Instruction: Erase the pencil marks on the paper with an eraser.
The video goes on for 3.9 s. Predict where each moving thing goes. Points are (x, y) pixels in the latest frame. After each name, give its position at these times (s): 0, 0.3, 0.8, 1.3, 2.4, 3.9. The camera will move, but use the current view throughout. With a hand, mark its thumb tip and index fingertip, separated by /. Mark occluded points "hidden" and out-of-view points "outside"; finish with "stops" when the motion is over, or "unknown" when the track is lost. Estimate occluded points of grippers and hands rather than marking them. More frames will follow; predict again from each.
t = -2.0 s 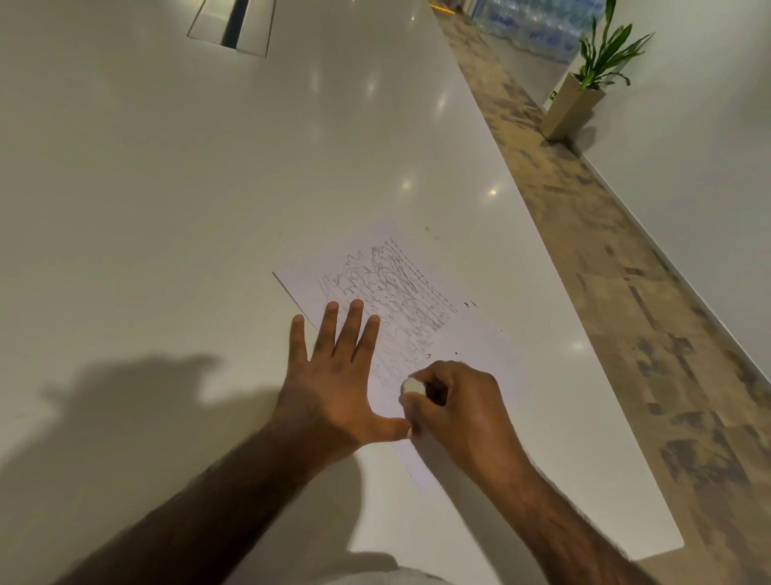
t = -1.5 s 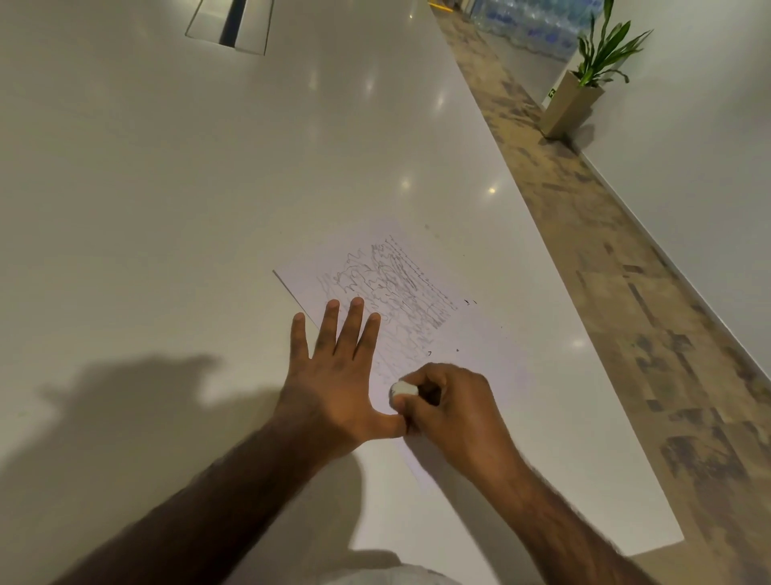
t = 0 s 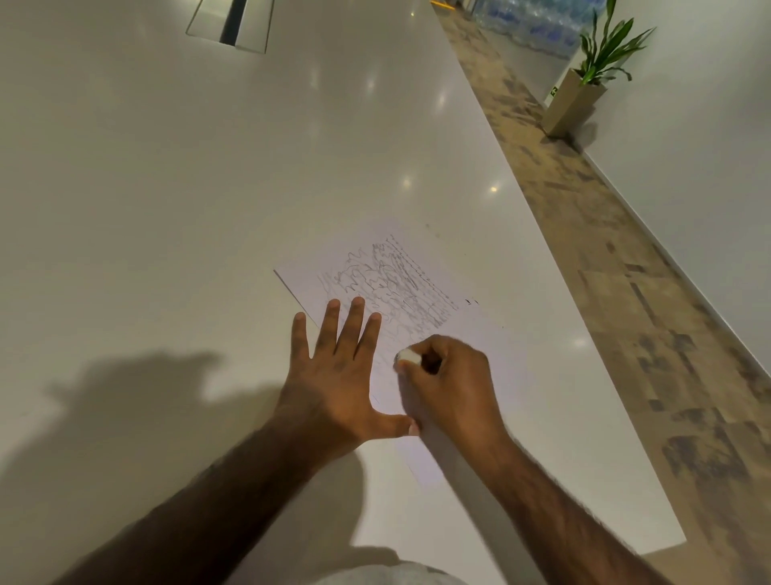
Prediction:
small white eraser: (408, 358) (400, 362) (414, 369) (424, 357) (413, 373) (460, 321)
left hand: (417, 411)/(373, 306) (415, 414)/(373, 312) (416, 413)/(372, 314) (420, 420)/(372, 307) (424, 415)/(375, 306) (428, 424)/(377, 306)
right hand: (397, 365)/(397, 373) (395, 364)/(395, 370) (409, 378)/(408, 385) (426, 358)/(426, 372) (422, 357)/(436, 384) (462, 319)/(474, 347)

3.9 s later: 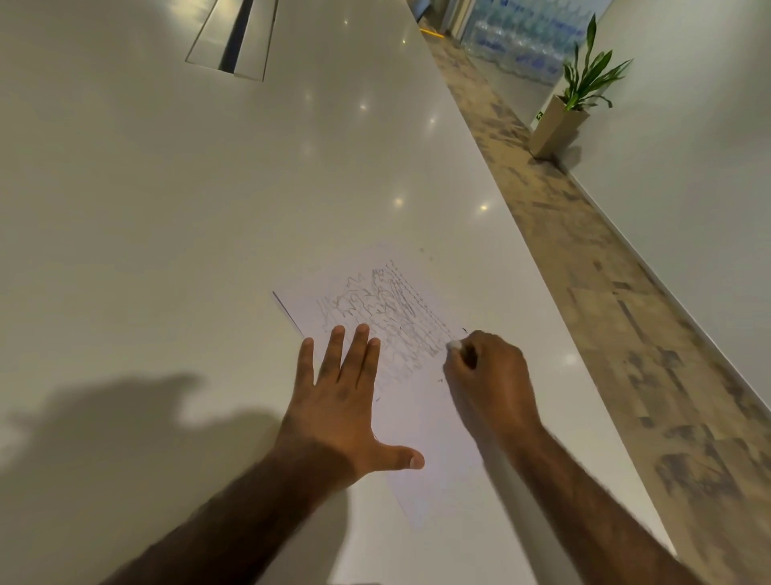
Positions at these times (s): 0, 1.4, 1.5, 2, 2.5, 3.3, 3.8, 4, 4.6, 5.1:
small white eraser: (454, 346) (462, 340) (434, 361) (418, 369) (434, 349) (422, 365) (450, 327) (460, 319) (434, 356) (391, 381)
left hand: (425, 453)/(372, 332) (425, 455)/(374, 333) (425, 454)/(373, 333) (424, 454)/(373, 332) (425, 447)/(373, 335) (425, 451)/(372, 331) (425, 452)/(373, 332) (429, 455)/(376, 331) (395, 428)/(369, 326) (398, 434)/(364, 321)
right hand: (457, 344)/(469, 373) (463, 335)/(479, 360) (436, 363)/(451, 383) (419, 375)/(431, 395) (447, 345)/(456, 365) (434, 358)/(443, 380) (449, 324)/(462, 348) (458, 317)/(461, 338) (436, 352)/(428, 343) (389, 377)/(388, 385)

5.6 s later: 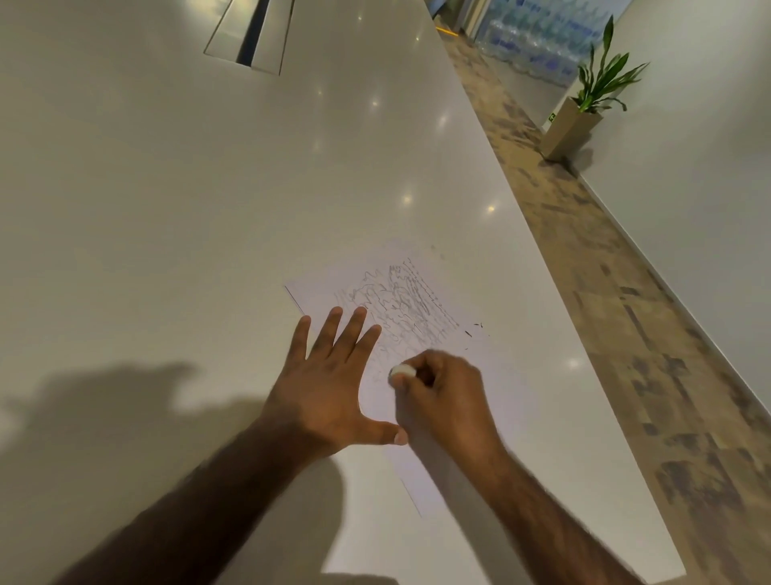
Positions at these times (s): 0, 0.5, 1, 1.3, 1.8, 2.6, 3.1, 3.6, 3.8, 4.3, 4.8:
small white eraser: (402, 372) (391, 371) (391, 352) (391, 350) (405, 346) (439, 357) (419, 370) (449, 347) (404, 381) (441, 345) (451, 332)
left hand: (407, 426)/(376, 316) (408, 427)/(376, 316) (405, 427)/(367, 312) (405, 426)/(369, 314) (410, 429)/(368, 315) (421, 416)/(403, 324) (424, 435)/(401, 324) (424, 434)/(402, 322) (422, 432)/(399, 323) (423, 433)/(392, 319) (424, 435)/(391, 319)
right hand: (395, 373)/(393, 383) (392, 362)/(390, 373) (381, 356)/(380, 365) (379, 355)/(378, 363) (396, 346)/(395, 355) (437, 357)/(437, 348) (411, 377)/(411, 382) (444, 341)/(447, 352) (399, 382)/(401, 394) (445, 339)/(446, 352) (452, 327)/(454, 336)

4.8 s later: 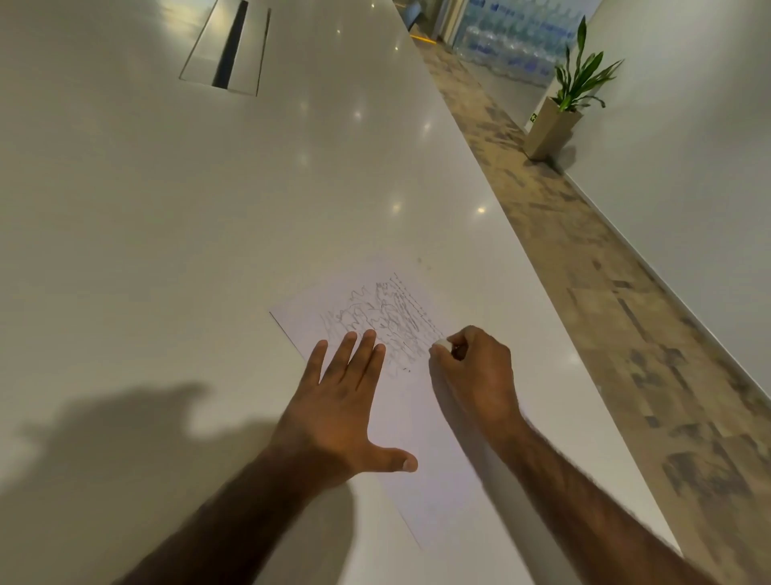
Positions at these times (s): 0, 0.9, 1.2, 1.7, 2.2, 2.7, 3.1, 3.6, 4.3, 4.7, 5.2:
small white eraser: (441, 346) (447, 362) (459, 376) (470, 358) (412, 367) (392, 380) (411, 365) (404, 376) (455, 327) (458, 328) (438, 384)
right hand: (442, 341)/(443, 350) (437, 374)/(440, 386) (461, 373)/(464, 387) (463, 360)/(465, 373) (412, 367)/(420, 380) (398, 372)/(410, 390) (408, 370)/(417, 388) (405, 376)/(417, 392) (455, 330)/(461, 345) (463, 330)/(470, 343) (441, 381)/(452, 398)

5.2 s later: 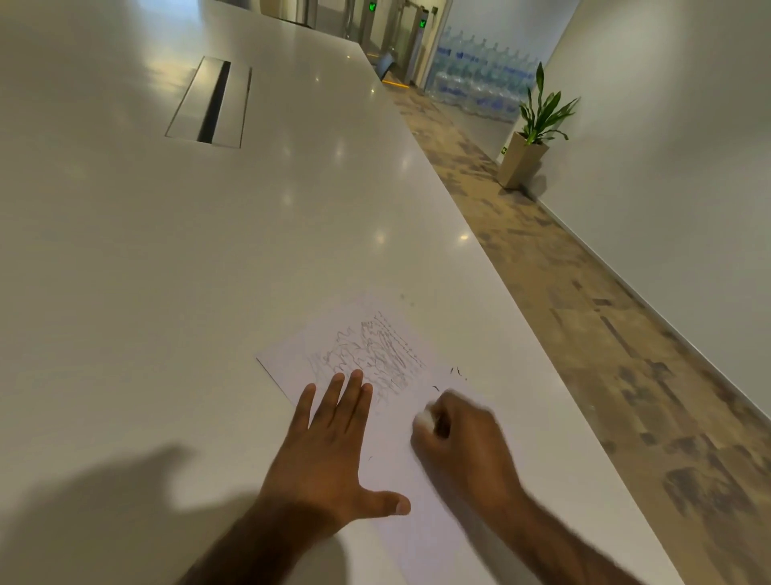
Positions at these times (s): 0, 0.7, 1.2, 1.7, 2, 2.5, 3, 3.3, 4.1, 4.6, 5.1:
small white eraser: (425, 420) (444, 372) (431, 364) (420, 378) (355, 440) (354, 409) (338, 403) (343, 422) (342, 409) (330, 391) (330, 386)
left hand: (412, 501)/(369, 382) (414, 500)/(368, 380) (415, 499)/(366, 380) (382, 470)/(330, 359) (380, 473)/(328, 359) (376, 466)/(325, 356) (372, 461)/(289, 353) stops
right hand: (428, 417)/(440, 434) (446, 370)/(453, 382) (429, 362)/(438, 371) (415, 379)/(419, 379) (345, 451)/(347, 444) (353, 413)/(353, 412) (341, 401)/(332, 399) (343, 412)/(330, 413) (345, 401)/(330, 403) (336, 391)/(320, 387) (349, 387)/(326, 388)

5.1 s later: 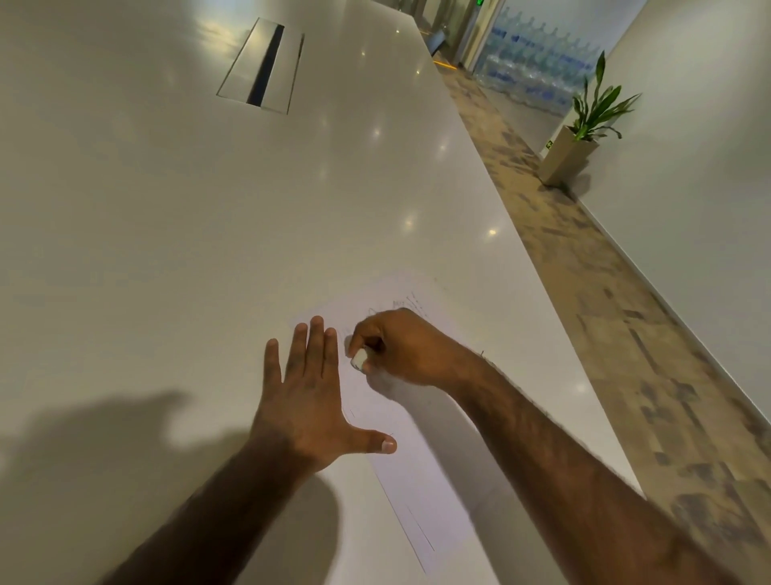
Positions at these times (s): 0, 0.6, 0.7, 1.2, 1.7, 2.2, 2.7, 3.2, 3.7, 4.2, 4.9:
small white eraser: (359, 358) (422, 367) (410, 383) (378, 409) (431, 367) (436, 362) (384, 417) (416, 386) (454, 350) (448, 345) (431, 361)
left hand: (400, 436)/(325, 321) (405, 444)/(363, 333) (405, 448)/(362, 335) (404, 443)/(363, 334) (407, 451)/(363, 335) stops
right hand: (377, 362)/(355, 360) (416, 373)/(416, 366) (401, 388)/(408, 384) (381, 401)/(393, 410) (431, 362)/(439, 372) (421, 368)/(431, 378) (382, 416)/(393, 435) (428, 374)/(433, 389) (461, 347)/(462, 357) (441, 347)/(444, 357) (427, 357)/(433, 368)

